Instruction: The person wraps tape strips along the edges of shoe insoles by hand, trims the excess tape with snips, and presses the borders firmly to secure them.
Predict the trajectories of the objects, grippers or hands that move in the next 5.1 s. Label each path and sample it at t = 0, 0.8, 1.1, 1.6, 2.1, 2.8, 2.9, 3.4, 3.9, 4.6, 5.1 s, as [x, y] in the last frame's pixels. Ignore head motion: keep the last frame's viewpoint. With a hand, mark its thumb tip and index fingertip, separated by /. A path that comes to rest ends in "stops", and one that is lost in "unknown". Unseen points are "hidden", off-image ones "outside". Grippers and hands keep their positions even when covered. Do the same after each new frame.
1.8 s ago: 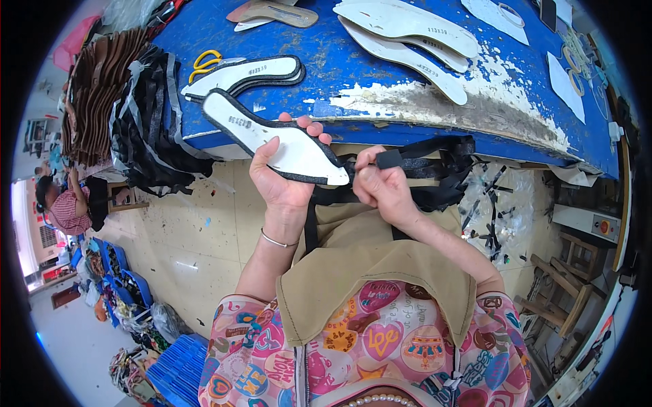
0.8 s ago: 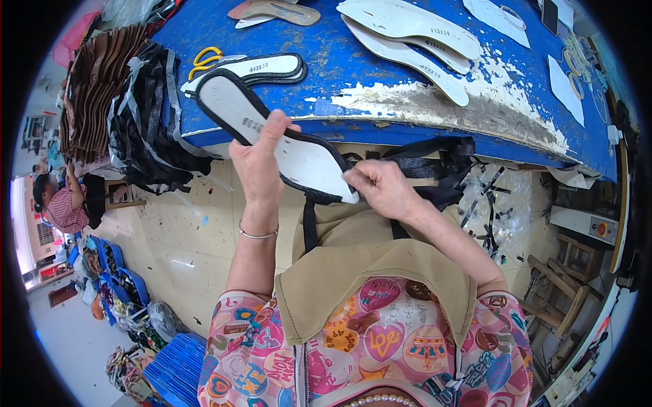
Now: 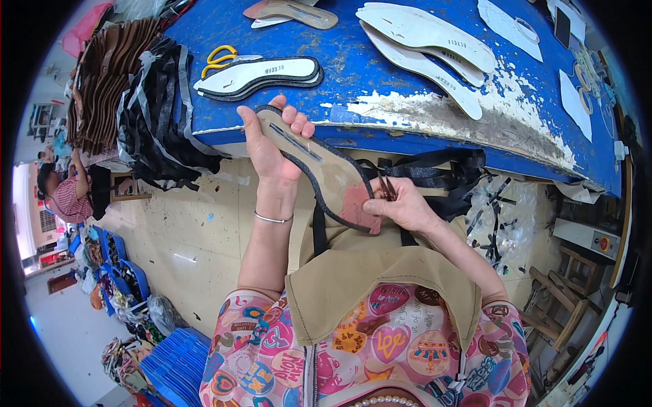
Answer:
white insole with black taped edge: [318, 168] [255, 71] stops
small dark thread snips: [387, 187] [401, 192] [405, 169] [397, 173] [427, 172] [482, 167] [479, 169] [359, 172] [371, 171] [389, 169] [386, 167]
black tape strip: hidden hidden hidden hidden [385, 180] [361, 171] [358, 171] [322, 171] [337, 174] [353, 177] [348, 175]
bunch of black tape strips: [438, 171] [438, 171] [384, 179] [375, 178] [377, 165] [387, 162] [388, 163] [428, 169] [434, 171] [442, 171] [443, 171]
left hand: [238, 108]/[280, 97] [317, 101]/[318, 81] [333, 172]/[336, 165] [379, 218]/[388, 202] [362, 197]/[355, 158] [254, 157]/[263, 140] [250, 157]/[256, 140] [294, 159]/[317, 135] [320, 162]/[343, 144] [320, 155]/[341, 167] [317, 159]/[323, 161]
right hand: [364, 206]/[362, 200] [394, 203]/[398, 219] [402, 175]/[404, 166] [399, 178]/[402, 167] [407, 185]/[412, 185] [454, 185]/[458, 175] [454, 187]/[456, 176] [350, 177]/[350, 165] [349, 175]/[349, 168] [368, 181]/[368, 177] [365, 177]/[369, 179]

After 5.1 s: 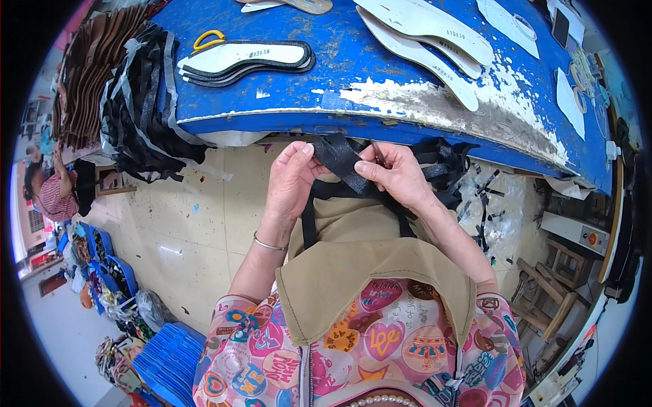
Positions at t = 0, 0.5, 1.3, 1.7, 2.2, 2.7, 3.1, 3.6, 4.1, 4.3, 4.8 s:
small dark thread snips: [379, 156] hidden hidden hidden [441, 210] [388, 158] [503, 108] [475, 109] [449, 111] [465, 116] [509, 133]
white pointed insole: hidden hidden hidden hidden hidden hidden [437, 19] [447, 32] outside outside [388, 48]
stack of white insoles: [428, 24] [428, 24] [428, 24] [428, 24] [428, 24] [428, 24] [428, 24] [434, 37] outside outside [399, 53]
black tape strip: [339, 163] [334, 153] [278, 170] [370, 188] [350, 167] [359, 153] [480, 93] [469, 90] [446, 106] [452, 94] [489, 112]
bunch of black tape strips: [438, 161] [440, 164] [423, 168] [443, 153] stops
left hand: [307, 146]/[313, 148] [301, 140]/[309, 142] [253, 167]/[248, 164] [334, 158]/[390, 146] [281, 105]/[309, 92] [346, 121]/[375, 105] [422, 63]/[426, 33] [432, 41]/[441, 16] outside outside [387, 81]/[411, 45]
right hand: [357, 165]/[361, 167] [373, 145]/[375, 151] [617, 185]/[618, 182] [395, 212]/[376, 187] [442, 219]/[434, 212] [374, 163]/[375, 143] [484, 98]/[480, 100] [473, 95]/[471, 91] [449, 110]/[448, 94] [457, 103]/[457, 91] [492, 113]/[489, 108]

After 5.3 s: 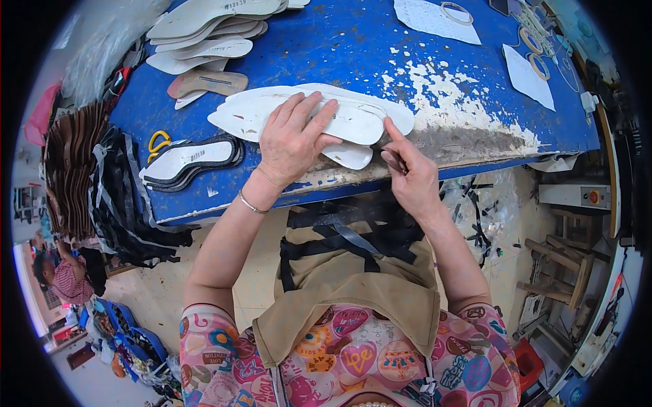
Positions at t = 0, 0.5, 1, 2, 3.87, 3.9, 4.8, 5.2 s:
small dark thread snips: [394, 161] [398, 160] [392, 158] [393, 157] hidden hidden hidden [269, 135]
white pointed insole: [301, 114] [297, 111] [295, 105] [330, 88] [273, 183] [275, 181] [258, 174] [256, 173]
stack of white insoles: [316, 120] [314, 119] [306, 118] [294, 122] [204, 139] stops
black tape strip: [392, 158] [394, 153] [382, 144] [386, 147] [390, 141] [362, 147] [269, 174] [264, 158]
left hand: [338, 139]/[334, 103] [343, 149]/[342, 107] [353, 131]/[337, 100] [340, 80]/[328, 77] [229, 188]/[217, 180] [230, 190]/[221, 183] [262, 169]/[251, 151] [262, 174]/[233, 147]
right hand: [390, 162]/[388, 149] [394, 163]/[386, 128] [395, 163]/[389, 147] [404, 161]/[389, 139] [417, 127]/[414, 120] [380, 139]/[378, 133] [267, 166]/[273, 163] [262, 151]/[268, 149]

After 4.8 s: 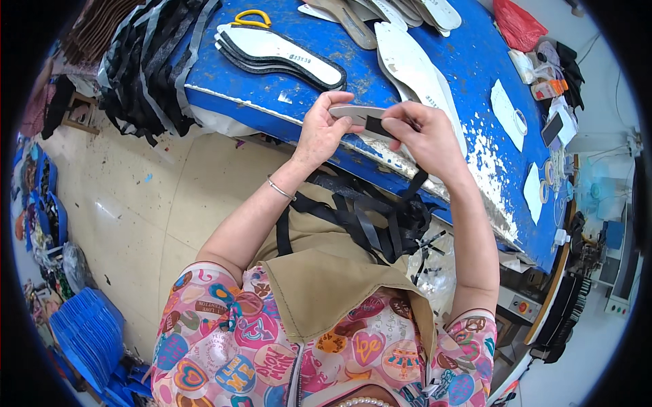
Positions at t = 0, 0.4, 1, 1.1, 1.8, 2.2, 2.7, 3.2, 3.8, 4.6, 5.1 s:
small dark thread snips: hidden [385, 99] [381, 81] [395, 99] hidden hidden hidden hidden hidden [422, 150] [422, 156]
white pointed insole: [362, 118] [350, 116] [354, 121] [353, 122] [381, 139] [403, 147] [404, 152] [398, 92] [373, 118] [317, 70] [331, 103]
black tape strip: [379, 126] [363, 111] [374, 114] [370, 119] [396, 134] [410, 137] [413, 141] [407, 163] [405, 126] [376, 125] [402, 130]
left hand: [350, 117]/[350, 96] [351, 121]/[337, 81] [356, 118]/[358, 112] [354, 120]/[356, 115] [373, 133]/[380, 125] [394, 137]/[404, 128] [404, 143]/[393, 133] [414, 117]/[408, 75] [396, 131]/[391, 99] [358, 70]/[360, 84] [360, 99]/[380, 108]
right hand: [388, 120]/[387, 121] [371, 105]/[371, 107] [371, 108]/[375, 109] [379, 116]/[383, 116] [407, 136]/[410, 136] [418, 138]/[420, 138] [423, 153]/[428, 149] [430, 116]/[428, 113] [396, 137]/[397, 141] [391, 152]/[391, 153] [396, 148]/[389, 142]

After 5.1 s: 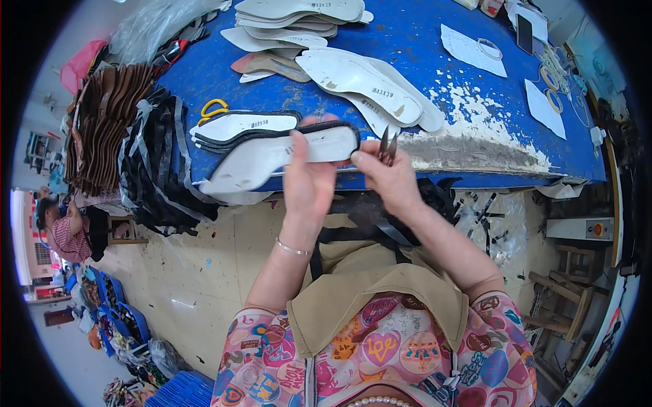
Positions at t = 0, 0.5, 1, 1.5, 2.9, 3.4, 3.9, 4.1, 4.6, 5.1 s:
small dark thread snips: [387, 149] [426, 135] [372, 179] [370, 212] hidden [366, 212] [362, 203] [367, 196] [342, 192] [361, 201]
white pointed insole: [282, 153] [321, 213] [329, 204] [328, 203] [291, 174] [297, 183] [285, 178] [281, 175] [305, 187] [300, 186]
black tape strip: [354, 137] [351, 157] [336, 161] [336, 173] [315, 165] [325, 174] [313, 169] [309, 168] [323, 186] [313, 181]
left hand: [301, 136]/[325, 132] [331, 187]/[332, 183] [334, 173]/[337, 170] [348, 203]/[346, 199] [292, 180]/[306, 153] [297, 190]/[310, 162] [288, 187]/[298, 156] [292, 188]/[310, 154] [311, 166]/[310, 166] [252, 161]/[286, 156]
right hand: [357, 156]/[353, 153] [389, 160]/[383, 154] [346, 191]/[348, 192] [353, 219]/[354, 213] [381, 213]/[377, 206] [370, 202]/[363, 204] [371, 192]/[363, 198] [355, 202]/[355, 207] [349, 193]/[350, 191] [353, 208]/[336, 224]

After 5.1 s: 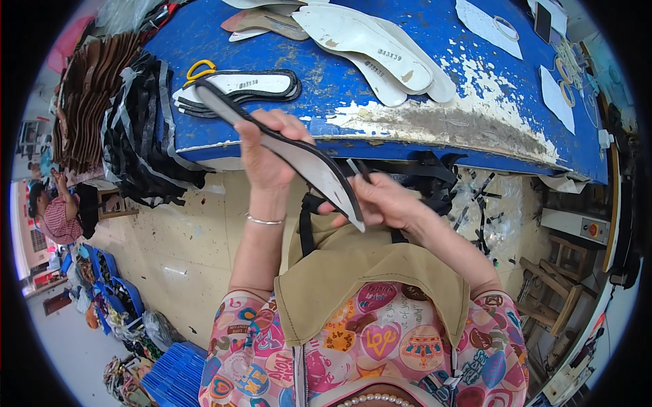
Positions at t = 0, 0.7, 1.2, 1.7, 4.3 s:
small dark thread snips: [359, 171] [381, 175] [394, 177] [412, 164] hidden
white pointed insole: [290, 153] [213, 76] [234, 79] [232, 85] [232, 85]
black tape strip: [306, 148] [202, 63] [241, 86] [238, 92] [238, 92]
bunch of black tape strips: [423, 175] [423, 175] [373, 175] [374, 169] [445, 190]
left hand: [236, 124]/[276, 118] [250, 59]/[246, 49] [301, 105]/[298, 81] [351, 156]/[355, 143] [425, 146]/[425, 145]
right hand: [350, 178]/[331, 195] [390, 157]/[386, 161] [392, 182]/[389, 170] [403, 176]/[406, 170] [631, 236]/[628, 229]

